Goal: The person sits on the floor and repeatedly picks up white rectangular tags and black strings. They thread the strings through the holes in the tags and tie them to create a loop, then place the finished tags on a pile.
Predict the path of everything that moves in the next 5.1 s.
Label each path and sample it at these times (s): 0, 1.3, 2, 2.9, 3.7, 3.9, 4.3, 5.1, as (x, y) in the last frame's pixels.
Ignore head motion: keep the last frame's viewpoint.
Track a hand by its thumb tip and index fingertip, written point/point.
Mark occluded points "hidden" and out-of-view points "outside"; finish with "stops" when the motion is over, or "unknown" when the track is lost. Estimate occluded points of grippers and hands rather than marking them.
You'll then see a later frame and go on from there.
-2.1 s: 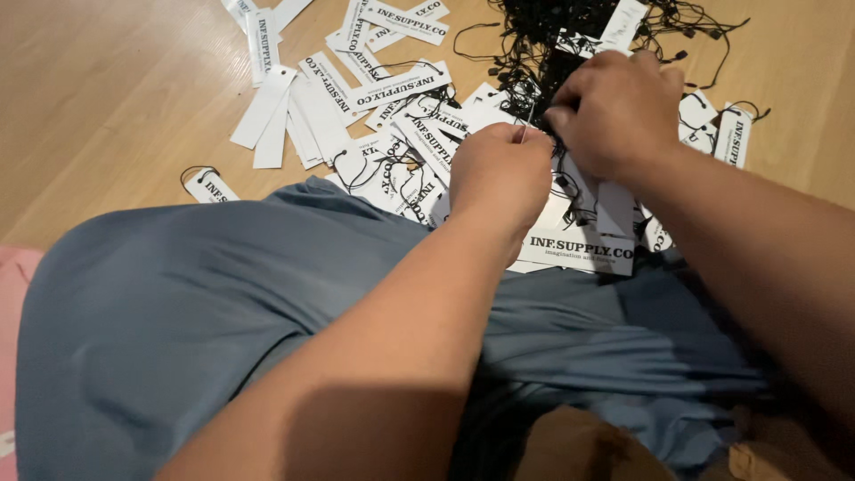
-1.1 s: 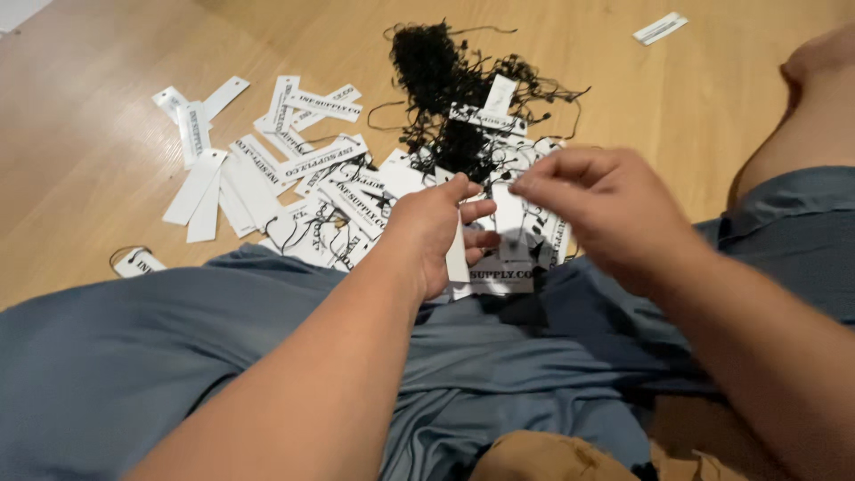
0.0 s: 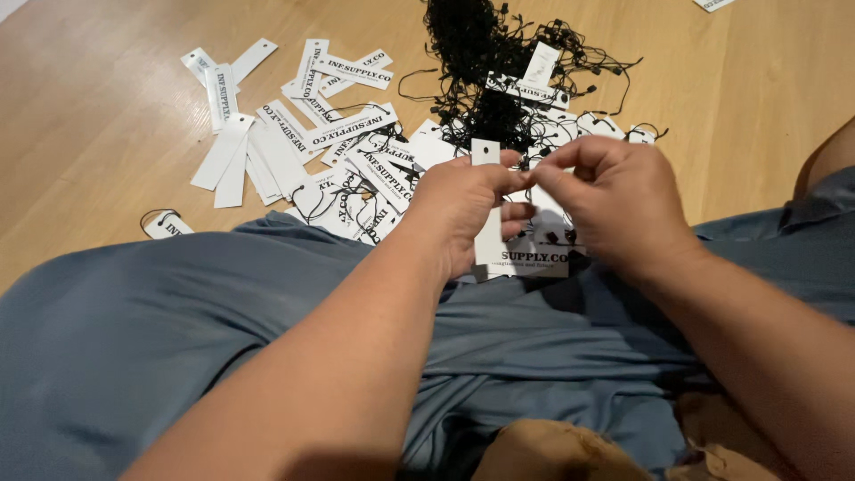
white rectangular tag: (488, 200) (505, 208) (507, 214) (500, 221) (517, 230) (522, 218) (455, 188) (488, 189)
black string: (529, 190) (521, 164) (521, 166) (526, 174) (543, 190) (546, 183) (434, 141) (502, 193)
left hand: (526, 179)/(516, 163) (534, 204)/(542, 181) (529, 207)/(552, 186) (523, 161)/(507, 181) (554, 163)/(539, 150) (547, 198)/(544, 189) (445, 149)/(448, 153) (505, 150)/(505, 155)
right hand: (541, 170)/(536, 168) (540, 162)/(537, 171) (531, 170)/(530, 179) (529, 176)/(539, 186) (538, 176)/(557, 175) (542, 171)/(554, 174) (627, 116)/(637, 125) (515, 192)/(510, 189)

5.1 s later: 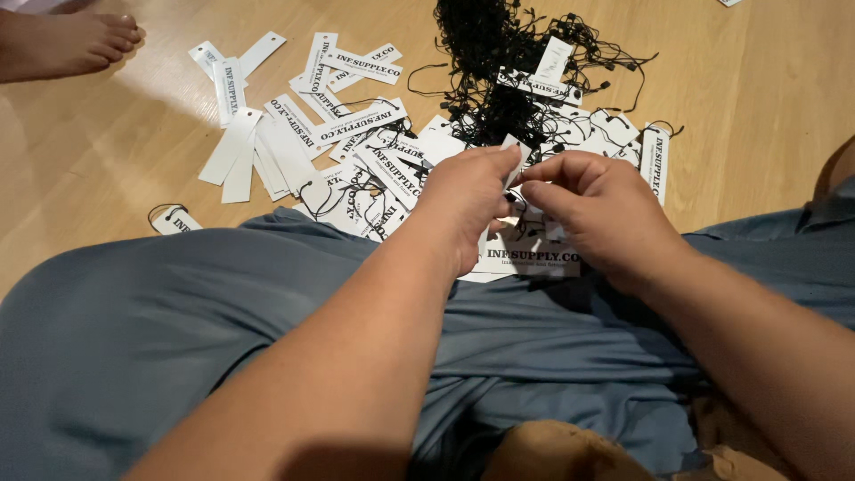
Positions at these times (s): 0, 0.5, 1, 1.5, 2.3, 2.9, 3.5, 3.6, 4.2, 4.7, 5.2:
white rectangular tag: (500, 187) (511, 220) (528, 201) (558, 208) (533, 223) (550, 210) (532, 213) (531, 217) (567, 195) (549, 183) (538, 202)
black string: (514, 191) (526, 179) (547, 160) (574, 160) (567, 163) (580, 162) (554, 162) (551, 163) (589, 177) (559, 174) (545, 172)
left hand: (518, 148)/(518, 152) (539, 156)/(567, 166) (535, 161)/(541, 148) (587, 181)/(560, 167) (577, 178)/(557, 162) (582, 174)/(585, 162) (554, 173)/(536, 161) (550, 173)/(535, 161) (578, 181)/(567, 179) (574, 180)/(539, 173) (545, 177)/(528, 176)
right hand: (527, 190)/(522, 188) (513, 190)/(525, 201) (552, 168)/(555, 174) (570, 180)/(570, 180) (562, 188)/(567, 193) (576, 183)/(574, 185) (555, 192)/(561, 200) (556, 194)/(561, 201) (563, 188)/(562, 199) (552, 177)/(560, 198) (544, 196)/(551, 199)

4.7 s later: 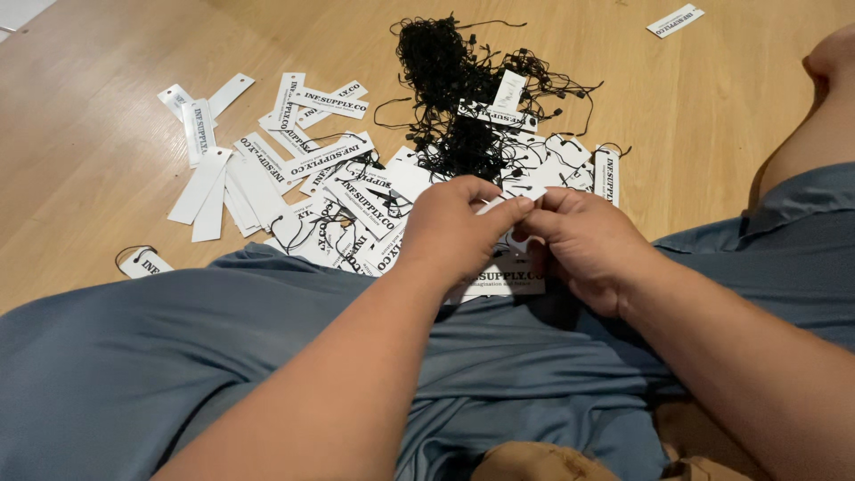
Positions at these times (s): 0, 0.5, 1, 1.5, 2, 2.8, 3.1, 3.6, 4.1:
white rectangular tag: (505, 207) (496, 226) (495, 236) (496, 245) (556, 238) hidden hidden hidden hidden
black string: (513, 199) (500, 198) (510, 194) (508, 198) (549, 209) hidden hidden hidden hidden
black string: hidden hidden hidden hidden hidden hidden hidden (504, 232) (497, 205)
left hand: (525, 204)/(496, 198) (499, 202)/(485, 202) (490, 186)/(487, 193) (494, 205)/(494, 202) (484, 256)/(465, 201) (459, 225)/(462, 230) (469, 228)/(472, 222) (481, 239)/(475, 217) (484, 224)/(491, 218)
right hand: (507, 202)/(517, 220) (501, 220)/(508, 222) (523, 210)/(527, 217) (514, 219)/(516, 230) (571, 214)/(568, 210) (505, 234)/(498, 195) (506, 234)/(500, 219) (509, 237)/(508, 226) (512, 203)/(494, 193)

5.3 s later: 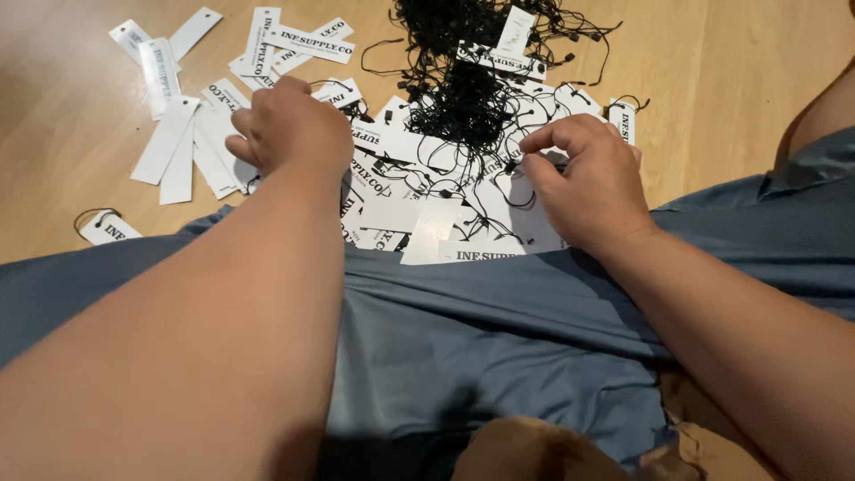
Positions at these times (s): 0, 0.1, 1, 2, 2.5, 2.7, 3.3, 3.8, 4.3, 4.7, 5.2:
black string: (518, 167) (517, 166) (508, 173) (517, 153) (507, 167) (542, 128) (618, 113) (528, 144) (498, 152) (477, 158) (490, 160)
left hand: (306, 123)/(317, 94) (337, 101)/(336, 83) (431, 107)/(447, 98) (463, 90)/(468, 65) (495, 154)/(494, 96) (484, 168)/(504, 134) (423, 146)/(420, 166) (518, 155)/(521, 156) (494, 139)/(470, 170) (382, 116)/(369, 124) (224, 164)/(219, 157)
right hand: (533, 157)/(523, 155) (531, 157)/(523, 155) (528, 170)/(516, 169) (527, 146)/(517, 144) (526, 164)/(509, 178) (585, 110)/(570, 115) (641, 84)/(639, 90) (537, 125)/(533, 127) (560, 133)/(573, 69) (493, 156)/(481, 157) (502, 160)/(485, 157)

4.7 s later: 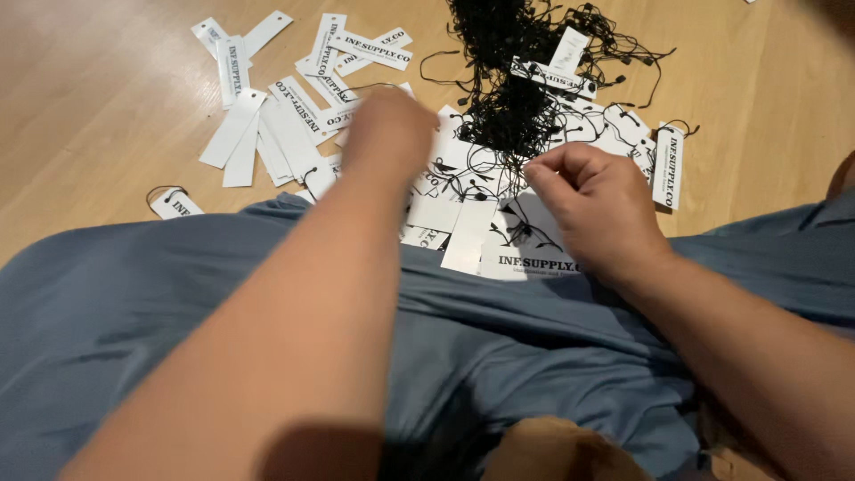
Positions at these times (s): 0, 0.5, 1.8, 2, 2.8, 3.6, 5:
white rectangular tag: hidden hidden (500, 124) (554, 149) (566, 183) (540, 228) (518, 199)
black string: (522, 171) (536, 173) (577, 125) (582, 132) (574, 156) (568, 162) (551, 153)
left hand: (433, 125)/(418, 131) (279, 158)/(275, 151) (475, 127)/(487, 107) (522, 159)/(549, 150) (567, 171)/(570, 188) (569, 161)/(574, 162) (558, 116)/(549, 161)
right hand: (539, 170)/(527, 171) (548, 175)/(531, 170) (572, 132)/(589, 108) (581, 129)/(604, 112) (574, 152)/(574, 152) (579, 142)/(572, 166) (546, 153)/(557, 171)

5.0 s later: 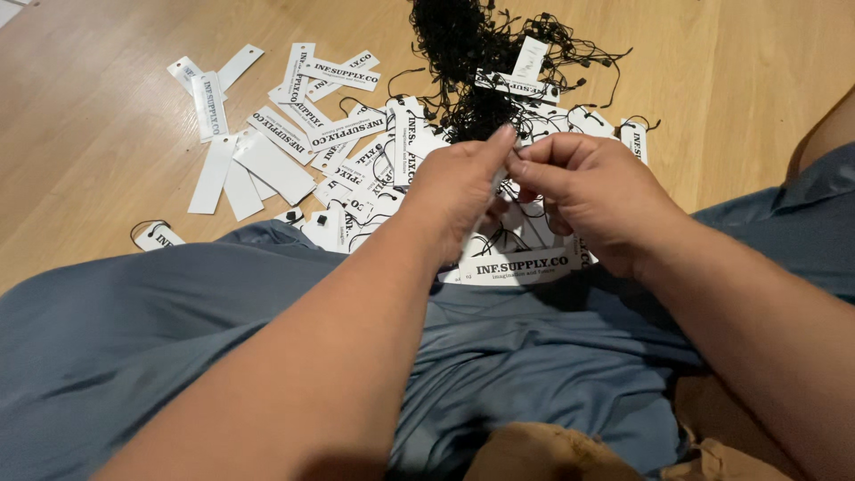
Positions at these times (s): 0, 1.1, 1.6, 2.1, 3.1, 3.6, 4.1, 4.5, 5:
white rectangular tag: (486, 207) hidden (495, 196) (499, 202) (508, 214) (526, 217) (507, 230) (499, 199) (509, 215)
black string: (513, 160) hidden (522, 150) (524, 155) (528, 165) (553, 173) (541, 161) (533, 151) (508, 184)
left hand: (516, 126)/(511, 168) (548, 127)/(551, 161) (508, 132)/(515, 156) (525, 146)/(535, 186) (519, 141)/(522, 142) (549, 151)/(539, 172) (525, 153)/(521, 197) (522, 137)/(513, 173) (368, 127)/(367, 90)
right hand: (508, 161)/(520, 177) (525, 163)/(523, 169) (521, 160)/(519, 173) (515, 153)/(521, 182) (510, 196)/(523, 203) (514, 180)/(522, 181) (517, 181)/(525, 185) (524, 160)/(537, 159) (521, 186)/(531, 174)

